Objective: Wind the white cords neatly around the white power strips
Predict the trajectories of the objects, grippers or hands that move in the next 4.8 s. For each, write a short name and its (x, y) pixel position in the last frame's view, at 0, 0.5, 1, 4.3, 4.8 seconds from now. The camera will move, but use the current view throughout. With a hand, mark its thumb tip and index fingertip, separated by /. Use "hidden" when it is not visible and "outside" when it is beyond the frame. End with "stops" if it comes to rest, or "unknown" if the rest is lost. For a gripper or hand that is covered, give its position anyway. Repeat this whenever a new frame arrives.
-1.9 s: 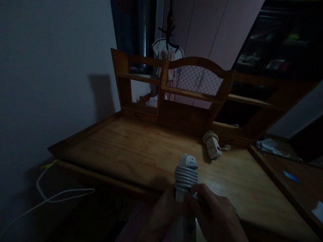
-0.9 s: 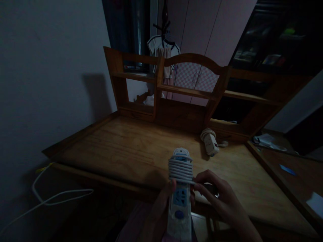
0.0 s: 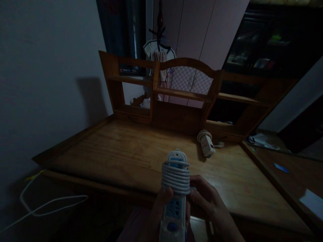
white power strip with blue sockets and wound cord: (175, 198) (175, 195) (182, 197) (182, 195) (188, 193)
left hand: (172, 184)/(192, 204) (176, 182)/(177, 183) (180, 190)/(182, 187) (171, 182)/(186, 184) (202, 217)/(192, 191)
right hand: (192, 191)/(187, 183) (199, 192)/(200, 170) (191, 193)/(195, 164) (195, 196)/(192, 179) (202, 188)/(200, 180)

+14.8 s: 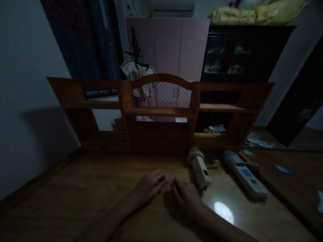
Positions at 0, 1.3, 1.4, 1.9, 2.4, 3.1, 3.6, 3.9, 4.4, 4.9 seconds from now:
left hand: (167, 181)/(165, 183) (169, 190)/(168, 194) (169, 190)/(168, 193) (170, 189)/(170, 190) (169, 190)/(170, 191) (169, 190)/(169, 192) stops

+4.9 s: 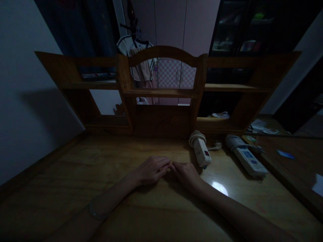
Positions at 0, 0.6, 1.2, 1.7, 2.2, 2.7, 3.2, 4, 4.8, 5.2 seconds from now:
right hand: (171, 167)/(174, 172) (171, 167)/(174, 173) (171, 167)/(173, 172) (171, 168)/(173, 172) (171, 168)/(173, 172) (171, 168)/(173, 172) (171, 168)/(173, 173) (171, 167)/(172, 172) (171, 167)/(170, 164) (171, 167)/(170, 164)

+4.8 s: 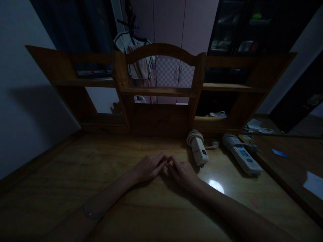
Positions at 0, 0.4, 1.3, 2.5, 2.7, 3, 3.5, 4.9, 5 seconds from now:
left hand: (165, 164)/(166, 164) (166, 162)/(165, 163) (166, 162)/(164, 162) (166, 162)/(164, 163) (166, 162)/(164, 163) (166, 162)/(164, 163) (165, 162)/(170, 159) (162, 157)/(165, 156) (162, 157)/(164, 158)
right hand: (168, 166)/(167, 163) (169, 166)/(168, 163) (169, 165)/(169, 164) (169, 166)/(169, 164) (169, 166)/(169, 163) (170, 166)/(169, 162) (170, 167)/(167, 159) (168, 170)/(166, 154) (168, 171)/(165, 154)

